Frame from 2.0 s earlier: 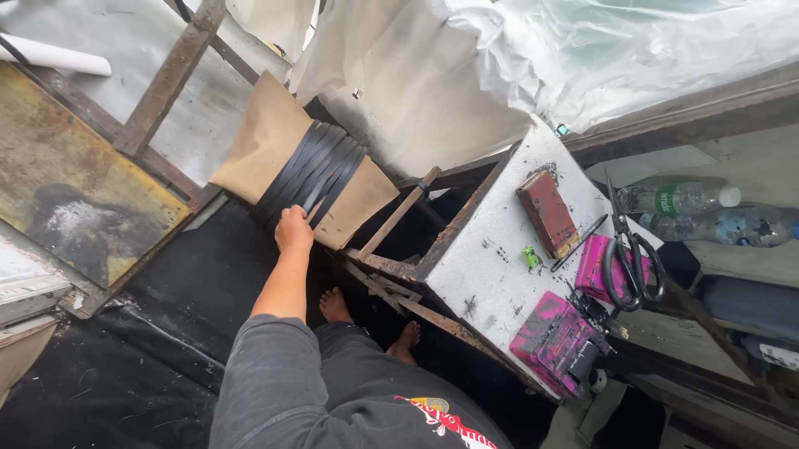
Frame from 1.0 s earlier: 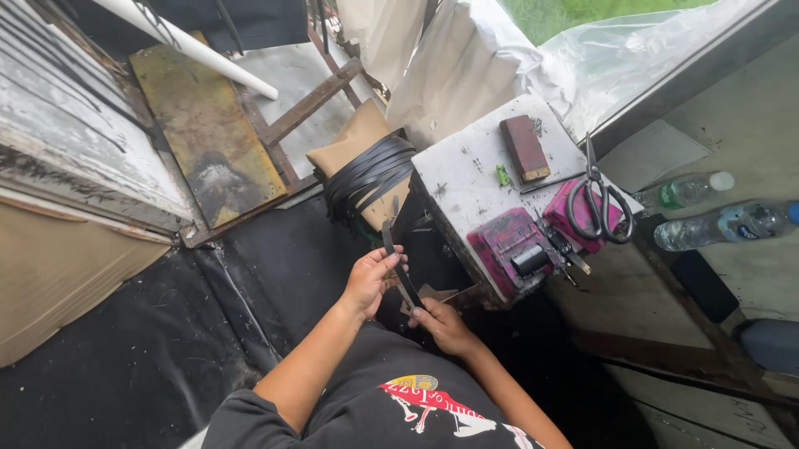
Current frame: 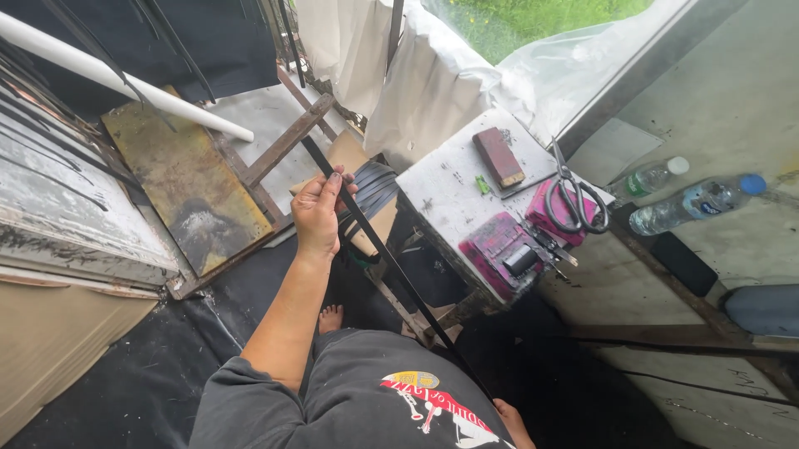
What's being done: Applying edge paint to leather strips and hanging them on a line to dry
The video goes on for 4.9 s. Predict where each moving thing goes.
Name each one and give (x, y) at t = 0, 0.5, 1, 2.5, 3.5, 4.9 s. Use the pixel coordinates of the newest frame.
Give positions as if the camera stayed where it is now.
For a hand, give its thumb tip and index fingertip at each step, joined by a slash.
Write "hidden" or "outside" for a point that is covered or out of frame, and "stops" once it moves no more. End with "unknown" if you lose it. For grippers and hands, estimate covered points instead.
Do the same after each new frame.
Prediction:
black leather strip: (393, 266) (383, 244) (435, 329) (525, 174) (584, 168) (564, 213)
left hand: (336, 176)/(344, 169) (334, 148)/(335, 135) (423, 303)/(437, 293) (420, 176)/(427, 170) (466, 159)/(477, 154) (486, 160)/(494, 160)
right hand: (484, 405)/(486, 414) (473, 411)/(471, 399) (447, 353)/(440, 347) (569, 302)/(565, 289) (562, 263)/(567, 252) (529, 250)/(531, 244)

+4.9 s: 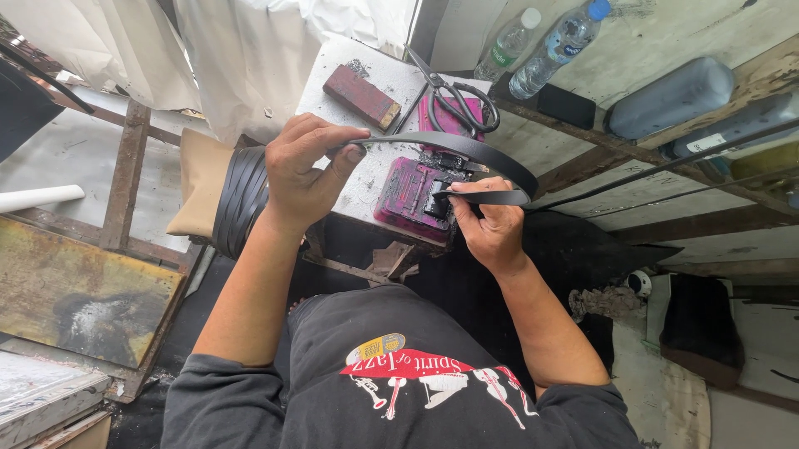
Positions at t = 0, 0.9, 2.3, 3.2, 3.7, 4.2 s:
black leather strip: (468, 147) (402, 103) (380, 171) (320, 157) (325, 158) (329, 160)
left hand: (361, 138)/(370, 130) (285, 120)/(298, 112) (365, 173)/(376, 158) (419, 191)/(429, 189) stops
right hand: (451, 194)/(450, 189) (451, 189)/(443, 187) (428, 191)/(428, 196) (456, 194)/(459, 206) (471, 200)/(473, 212) (505, 211)/(499, 219)

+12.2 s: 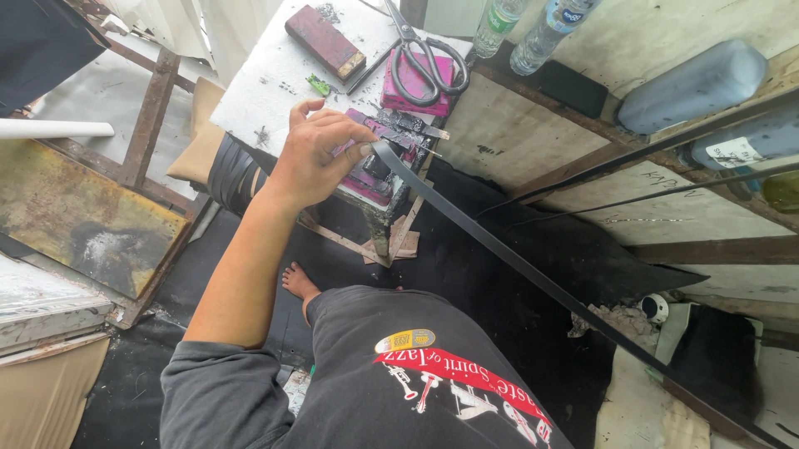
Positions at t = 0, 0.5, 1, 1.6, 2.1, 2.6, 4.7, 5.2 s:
black leather strip: (549, 287) (560, 302) (577, 343) (527, 305) (676, 382) (675, 385) outside outside
left hand: (372, 145)/(375, 143) (404, 155)/(407, 152) (518, 172)/(500, 183) (757, 261)/(701, 273) outside outside unknown

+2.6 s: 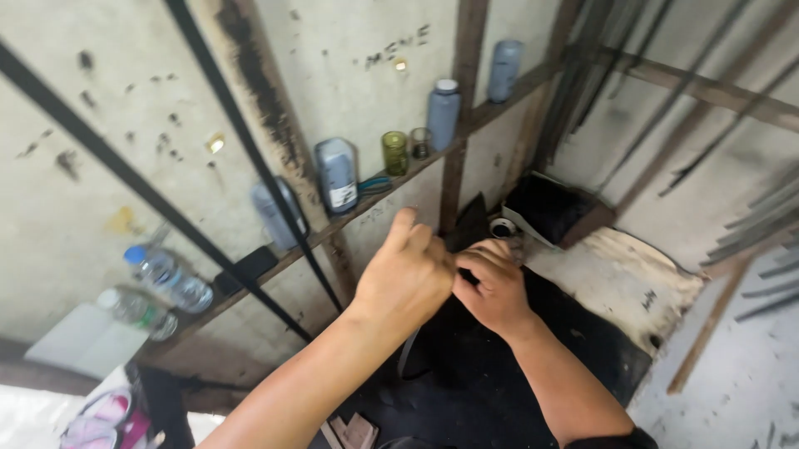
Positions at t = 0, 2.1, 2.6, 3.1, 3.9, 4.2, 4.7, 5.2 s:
black leather strip: (406, 353) (701, 162) (759, 120) outside outside outside outside outside
right hand: (452, 265)/(450, 261) outside outside outside outside outside outside outside

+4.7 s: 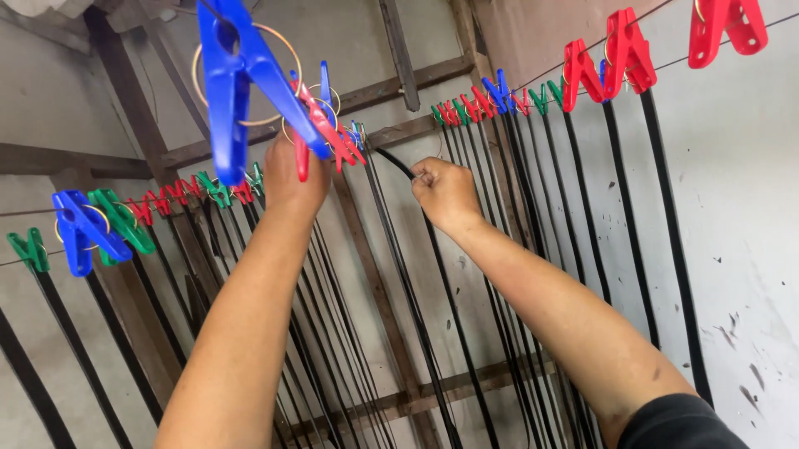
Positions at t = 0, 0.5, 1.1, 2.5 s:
black leather strip: (461, 318) (462, 315) (452, 314) (430, 336)
blue clothespin: (326, 95) (329, 103) (340, 107) hidden
left hand: (321, 152)/(315, 138) (322, 136)/(320, 135) (324, 161)/(328, 149) (410, 329)/(406, 266)
right hand: (419, 183)/(414, 173) (415, 172)/(407, 162) (412, 174)/(402, 165) (388, 198)/(379, 176)

